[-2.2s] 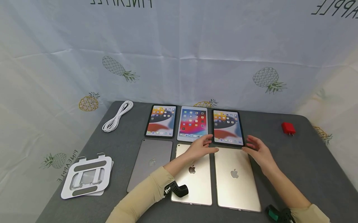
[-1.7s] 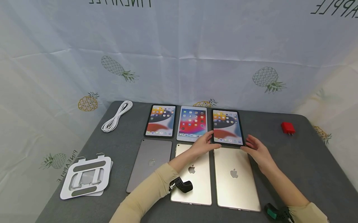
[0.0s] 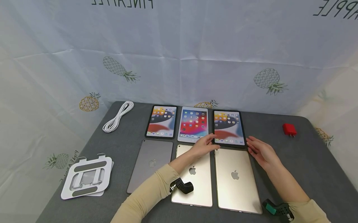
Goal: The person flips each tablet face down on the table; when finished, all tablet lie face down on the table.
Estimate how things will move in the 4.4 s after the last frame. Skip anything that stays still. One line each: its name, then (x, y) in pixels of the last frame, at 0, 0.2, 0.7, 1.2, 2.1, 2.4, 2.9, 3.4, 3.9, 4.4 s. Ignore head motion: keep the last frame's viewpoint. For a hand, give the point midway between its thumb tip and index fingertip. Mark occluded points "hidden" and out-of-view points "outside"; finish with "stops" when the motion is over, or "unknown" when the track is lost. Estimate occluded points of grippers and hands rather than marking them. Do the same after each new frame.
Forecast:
dark gray tablet with black bezel: (229, 128) (230, 128) (231, 125) (227, 120) (214, 116) (210, 118) (212, 121) (219, 125) (227, 128) (229, 130)
left hand: (219, 142) (220, 142) (222, 144) (225, 139) (216, 123) (209, 121) (205, 125) (209, 132) (214, 138) (214, 140)
right hand: (251, 138) (251, 139) (248, 136) (241, 129) (217, 137) (224, 137) (230, 138) (238, 143) (247, 145) (248, 146)

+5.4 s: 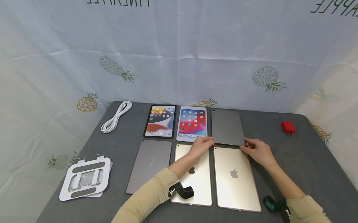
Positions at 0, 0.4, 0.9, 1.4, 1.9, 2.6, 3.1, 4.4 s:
left hand: (216, 141) (216, 142) (210, 136) (194, 127) (181, 123) (179, 127) (179, 128) (185, 131)
right hand: (245, 145) (245, 145) (242, 137) (227, 127) (214, 127) (204, 132) (206, 132) (211, 127)

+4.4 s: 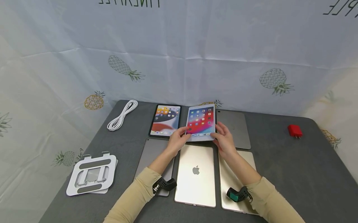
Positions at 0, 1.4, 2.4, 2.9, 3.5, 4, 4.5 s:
gold tablet with white bezel: (201, 122) (194, 111) (188, 117) (195, 121) (198, 124) stops
left hand: (190, 131) (196, 123) (177, 119) (181, 128) (186, 136) (186, 141) (184, 143)
right hand: (216, 128) (202, 121) (201, 137) (209, 139) (213, 138) stops

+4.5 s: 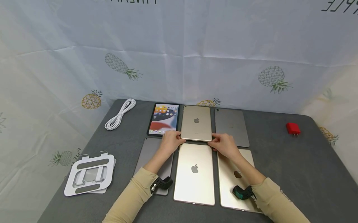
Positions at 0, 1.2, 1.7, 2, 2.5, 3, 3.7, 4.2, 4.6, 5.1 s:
left hand: (183, 142) (182, 137) (174, 130) (164, 125) (149, 125) (148, 126) (150, 127) (149, 127) (149, 126) (153, 128)
right hand: (211, 139) (209, 137) (196, 130) (191, 128) (180, 131) (177, 132) (178, 132) (179, 131) stops

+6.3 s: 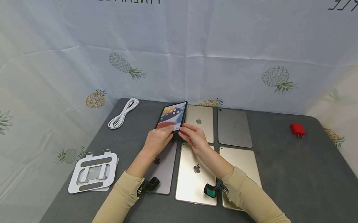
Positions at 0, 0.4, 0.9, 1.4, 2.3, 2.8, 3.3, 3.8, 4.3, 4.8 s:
dark gray tablet with black bezel: (171, 117) (170, 112) (162, 107) (160, 114) (164, 121) (164, 121) (166, 119) stops
left hand: (173, 132) (168, 126) (160, 117) (152, 118) (153, 130) (148, 130) (150, 130) (149, 128) stops
right hand: (182, 127) (180, 127) (176, 134) (170, 136) (172, 133) (173, 134) (176, 131) (176, 132) (176, 133) (176, 137)

